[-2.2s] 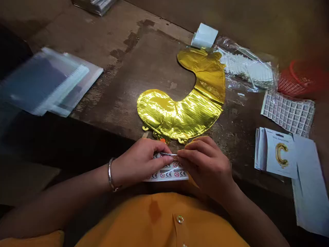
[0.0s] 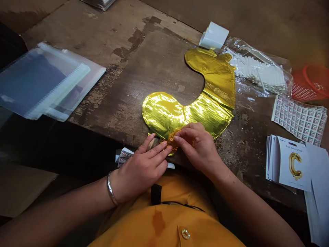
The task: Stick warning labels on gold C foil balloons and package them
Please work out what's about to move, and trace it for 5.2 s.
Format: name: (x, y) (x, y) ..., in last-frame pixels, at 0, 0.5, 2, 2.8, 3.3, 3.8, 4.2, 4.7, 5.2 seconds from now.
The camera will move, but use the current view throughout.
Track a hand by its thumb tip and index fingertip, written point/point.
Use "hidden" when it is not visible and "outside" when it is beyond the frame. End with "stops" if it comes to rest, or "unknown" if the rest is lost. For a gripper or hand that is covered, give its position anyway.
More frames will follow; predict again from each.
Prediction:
CE warning label sheet: (126, 158) (125, 158) (169, 164) (171, 164) (170, 163) (177, 166) (170, 174) (157, 186) (156, 186)
gold C foil balloon: (200, 117) (200, 116) (207, 114) (191, 110) (223, 75) (217, 74) stops
left hand: (164, 163)/(165, 164) (164, 162)/(166, 164) (161, 159)/(162, 160) (169, 160)/(171, 160) (167, 158)/(170, 161) (173, 163)/(174, 164) (169, 168)/(165, 166) (171, 172)/(169, 172) (172, 172)/(169, 173)
right hand: (176, 136)/(175, 140) (174, 137)/(172, 140) (181, 130)/(191, 142) (207, 110)/(204, 112) (243, 75)/(238, 80) (207, 140)/(201, 133) (187, 163)/(186, 166) (180, 166)/(176, 164) (180, 172)/(173, 169)

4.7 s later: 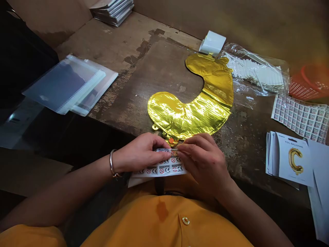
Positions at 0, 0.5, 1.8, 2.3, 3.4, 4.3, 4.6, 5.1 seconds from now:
CE warning label sheet: (160, 168) (159, 168) (160, 169) (157, 171) (163, 168) (174, 153) stops
left hand: (172, 156)/(171, 159) (173, 157)/(171, 160) (173, 159)/(172, 160) (174, 156)/(170, 159) (172, 152)/(169, 159) (163, 148)/(167, 150) stops
right hand: (180, 151)/(177, 149) (180, 158)/(174, 154) (179, 153)/(177, 155) (181, 160)/(174, 158) (190, 148)/(187, 149) (176, 128)/(176, 131) (175, 129)/(176, 132) (174, 127)/(182, 123)

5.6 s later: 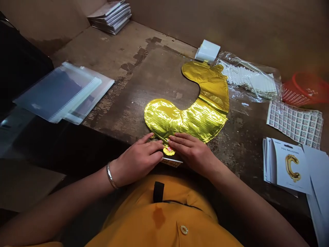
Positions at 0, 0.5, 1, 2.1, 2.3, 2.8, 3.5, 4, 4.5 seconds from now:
CE warning label sheet: (171, 162) (177, 161) (176, 163) (183, 162) (178, 169) (174, 172) (171, 172) (178, 167) (167, 163)
gold C foil balloon: (195, 121) (196, 117) (186, 120) (212, 82) stops
left hand: (161, 156)/(162, 157) (166, 155)/(165, 155) (172, 155)/(167, 155) (176, 155)/(172, 159) (175, 161)/(173, 162) (170, 161)/(169, 161) (173, 164)/(170, 166) (167, 163)/(168, 165) (163, 162)/(165, 164)
right hand: (175, 149)/(167, 144) (182, 128)/(187, 140) (183, 141)/(183, 127) (208, 131)/(203, 124) (189, 162)/(187, 164) (191, 163)/(188, 166) (184, 166)/(181, 164) (199, 151)/(199, 151) (178, 135)/(178, 139)

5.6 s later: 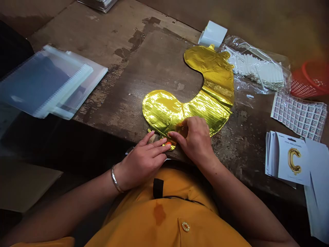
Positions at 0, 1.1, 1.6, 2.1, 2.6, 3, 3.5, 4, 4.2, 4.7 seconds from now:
CE warning label sheet: (169, 159) hidden (178, 162) (178, 161) (191, 162) (182, 161) (179, 163) (176, 164) stops
gold C foil balloon: (198, 110) (200, 109) (189, 109) (218, 74) (216, 71) stops
left hand: (166, 158)/(167, 160) (177, 158)/(174, 157) (175, 155)/(173, 157) (173, 154)/(172, 158) (181, 153)/(180, 155) (181, 153)/(176, 154) (181, 153)/(178, 158) (181, 153)/(178, 158) (181, 152)/(179, 159) (178, 149)/(175, 156)
right hand: (173, 130)/(181, 125) (186, 116)/(185, 130) (205, 112)/(202, 112) (239, 74)/(236, 75) (207, 152)/(202, 142) (196, 153)/(194, 152) (189, 153)/(184, 151) (187, 157)/(183, 152) (186, 154)/(182, 149) (185, 157)/(181, 151)

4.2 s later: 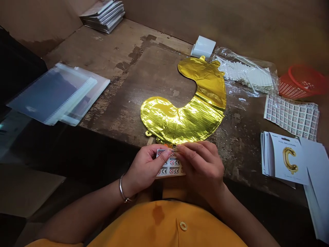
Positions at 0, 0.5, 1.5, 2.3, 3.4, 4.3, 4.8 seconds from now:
CE warning label sheet: (171, 163) (170, 162) (175, 165) (174, 167) (179, 164) (173, 162) (173, 162)
left hand: (175, 152)/(174, 158) (172, 149)/(171, 156) (177, 157)/(176, 158) (174, 157)/(177, 160) (167, 160)/(170, 160) (165, 159)/(169, 159) (166, 157)/(170, 158)
right hand: (181, 154)/(176, 149) (180, 157)/(175, 151) (180, 154)/(181, 156) (181, 155)/(178, 154) (184, 130)/(183, 132) (170, 135)/(170, 139) (167, 134)/(173, 131)

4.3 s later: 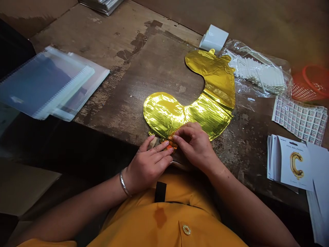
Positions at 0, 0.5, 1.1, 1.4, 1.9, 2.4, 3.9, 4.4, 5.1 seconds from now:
CE warning label sheet: (178, 165) (179, 166) (180, 166) (182, 166) (182, 168) (180, 166) (186, 169) (179, 172) (175, 173)
gold C foil balloon: (200, 115) (200, 114) (202, 118) (206, 113) (206, 110) (210, 90) (224, 74) stops
left hand: (170, 161)/(174, 162) (170, 160)/(175, 161) (162, 160)/(168, 160) (162, 155)/(167, 154) (177, 160)/(174, 159) (174, 157)/(172, 158) (184, 158)/(180, 156) (179, 162)/(174, 163) (179, 162)/(175, 164)
right hand: (175, 136)/(175, 139) (172, 134)/(179, 131) (177, 144)/(171, 142) (179, 131)/(185, 141) (180, 125)/(183, 130) (224, 89)/(224, 98) (197, 161)/(195, 164) (190, 160)/(185, 153) (181, 163)/(178, 162)

